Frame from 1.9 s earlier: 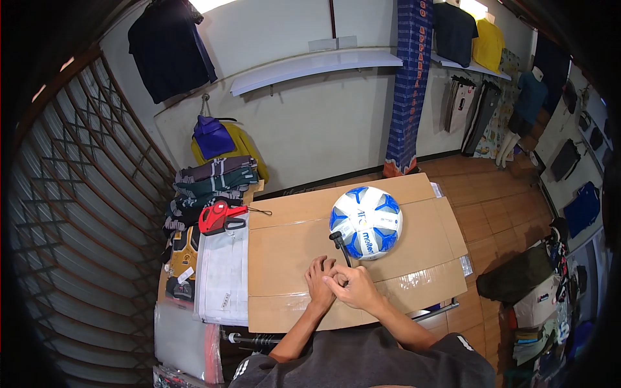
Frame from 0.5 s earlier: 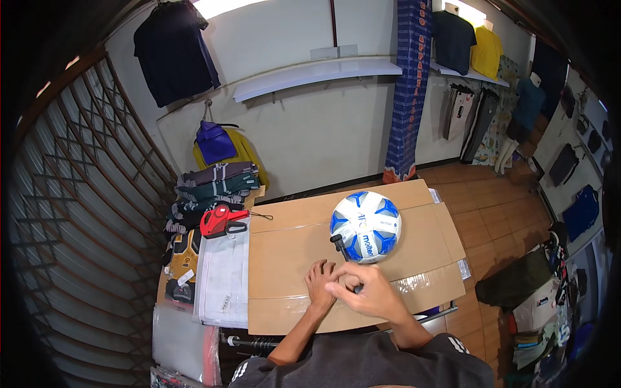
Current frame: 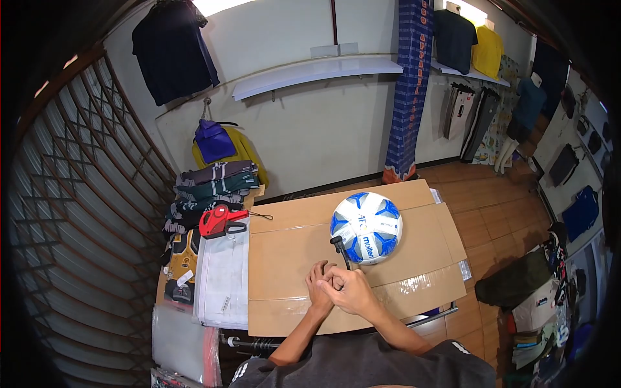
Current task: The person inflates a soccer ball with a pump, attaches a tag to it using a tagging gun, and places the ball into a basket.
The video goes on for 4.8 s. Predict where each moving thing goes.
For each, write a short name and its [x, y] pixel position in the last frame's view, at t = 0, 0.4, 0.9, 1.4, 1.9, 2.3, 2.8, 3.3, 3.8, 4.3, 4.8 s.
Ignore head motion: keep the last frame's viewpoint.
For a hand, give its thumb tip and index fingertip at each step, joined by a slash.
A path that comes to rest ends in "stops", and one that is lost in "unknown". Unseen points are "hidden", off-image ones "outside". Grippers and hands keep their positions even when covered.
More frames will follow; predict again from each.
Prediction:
gold and black hand pump: [338, 283] [339, 284] [339, 287] [336, 280] [342, 285] [334, 283] [352, 295] [336, 285] [352, 288] [336, 283] [340, 280]
right hand: [321, 282]/[329, 282] [320, 286]/[328, 285] [319, 288]/[326, 285] [318, 283]/[325, 282] [319, 286]/[329, 285] [316, 283]/[325, 283] [328, 299]/[337, 295] [319, 285]/[328, 286] [326, 290]/[335, 291] [318, 282]/[327, 284] [321, 282]/[330, 283]

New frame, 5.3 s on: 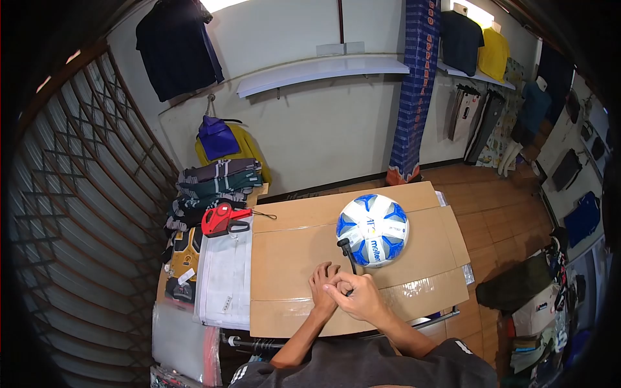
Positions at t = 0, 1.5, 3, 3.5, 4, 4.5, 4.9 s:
gold and black hand pump: [345, 288] [340, 290] [345, 300] [340, 285] [349, 301] [337, 290] [339, 290]
right hand: [327, 286]/[334, 286] [323, 289]/[332, 290] [342, 305]/[346, 297] [335, 287]/[339, 286] [352, 305]/[354, 296] [328, 293]/[336, 289] [334, 297]/[341, 290]

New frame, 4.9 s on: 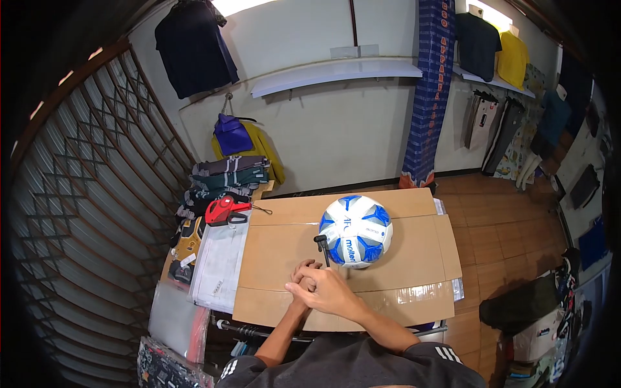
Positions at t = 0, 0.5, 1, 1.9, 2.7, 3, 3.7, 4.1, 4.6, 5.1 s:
right hand: [289, 287]/[300, 282] [289, 282]/[299, 281] [289, 288]/[299, 284] [290, 280]/[298, 279] [294, 277]/[310, 283] [295, 278]/[309, 284] [287, 289]/[305, 292] [287, 281]/[302, 287] [294, 286]/[312, 289] [303, 279]/[315, 285]

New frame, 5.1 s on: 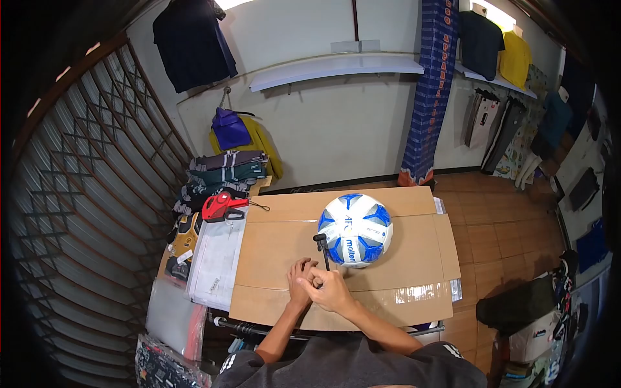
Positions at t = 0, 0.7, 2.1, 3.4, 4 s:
right hand: [301, 280]/[313, 285] [296, 287]/[309, 290] [293, 280]/[305, 282] [289, 284]/[298, 284] [292, 279]/[303, 280]

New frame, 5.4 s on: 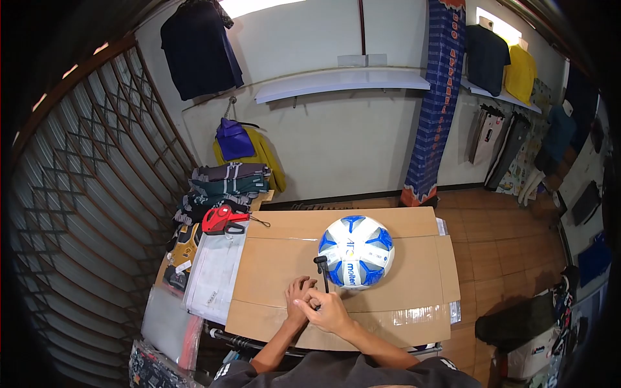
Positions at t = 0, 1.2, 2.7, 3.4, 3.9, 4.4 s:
gold and black hand pump: [316, 305] [307, 311] [314, 306] [317, 320] [310, 302] [323, 306]
right hand: [296, 302]/[307, 305] [287, 310]/[304, 314] [296, 301]/[310, 307] [295, 322]/[309, 320] [290, 299]/[305, 303] [291, 304]/[305, 309]

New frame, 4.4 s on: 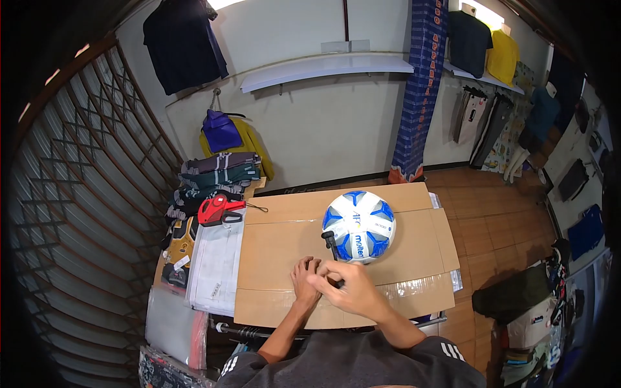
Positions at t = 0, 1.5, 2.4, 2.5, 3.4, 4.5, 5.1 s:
gold and black hand pump: [335, 281] [333, 281] [334, 286] [333, 285] [333, 286] [310, 273] [311, 292]
left hand: [323, 272]/[319, 261] [324, 272]/[323, 260] [323, 271]/[324, 260] [324, 271]/[324, 260] [324, 271]/[324, 261] [311, 281]/[304, 265] [323, 238]/[319, 237]
right hand: [310, 278]/[324, 282] [306, 267]/[315, 278] [306, 274]/[315, 283] [308, 271]/[317, 280] [303, 268]/[313, 279] [343, 241]/[359, 202] [343, 257]/[358, 204]

